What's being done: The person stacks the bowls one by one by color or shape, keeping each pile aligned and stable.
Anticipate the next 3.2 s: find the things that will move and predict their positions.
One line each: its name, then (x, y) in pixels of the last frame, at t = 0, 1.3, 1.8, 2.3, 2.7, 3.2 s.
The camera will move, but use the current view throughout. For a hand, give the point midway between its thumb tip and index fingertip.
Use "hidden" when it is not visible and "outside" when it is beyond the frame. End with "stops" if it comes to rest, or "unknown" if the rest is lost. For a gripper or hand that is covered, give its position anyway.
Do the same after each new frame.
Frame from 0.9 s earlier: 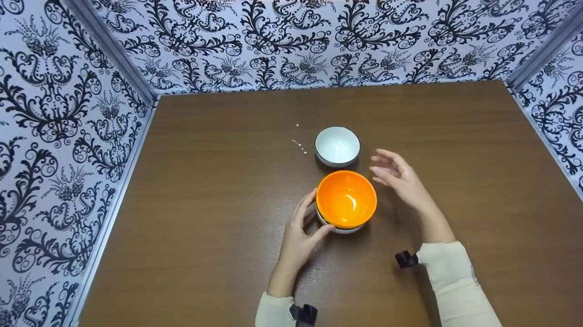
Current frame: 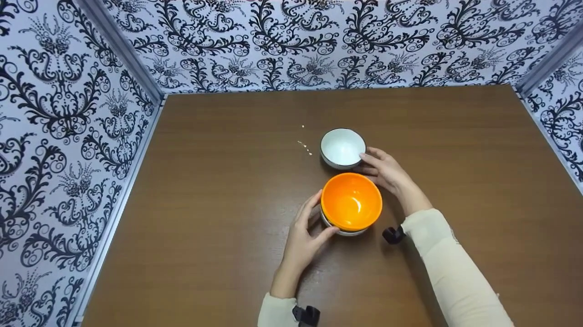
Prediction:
small white bowl with dark rim: (343, 148) (348, 147) (356, 138) (359, 147) (352, 171) (353, 184)
left hand: (333, 211) (333, 210) (332, 211) (328, 194) (334, 188) (334, 193)
right hand: (365, 153) (369, 152) (377, 143) (381, 150) (376, 170) (373, 194)

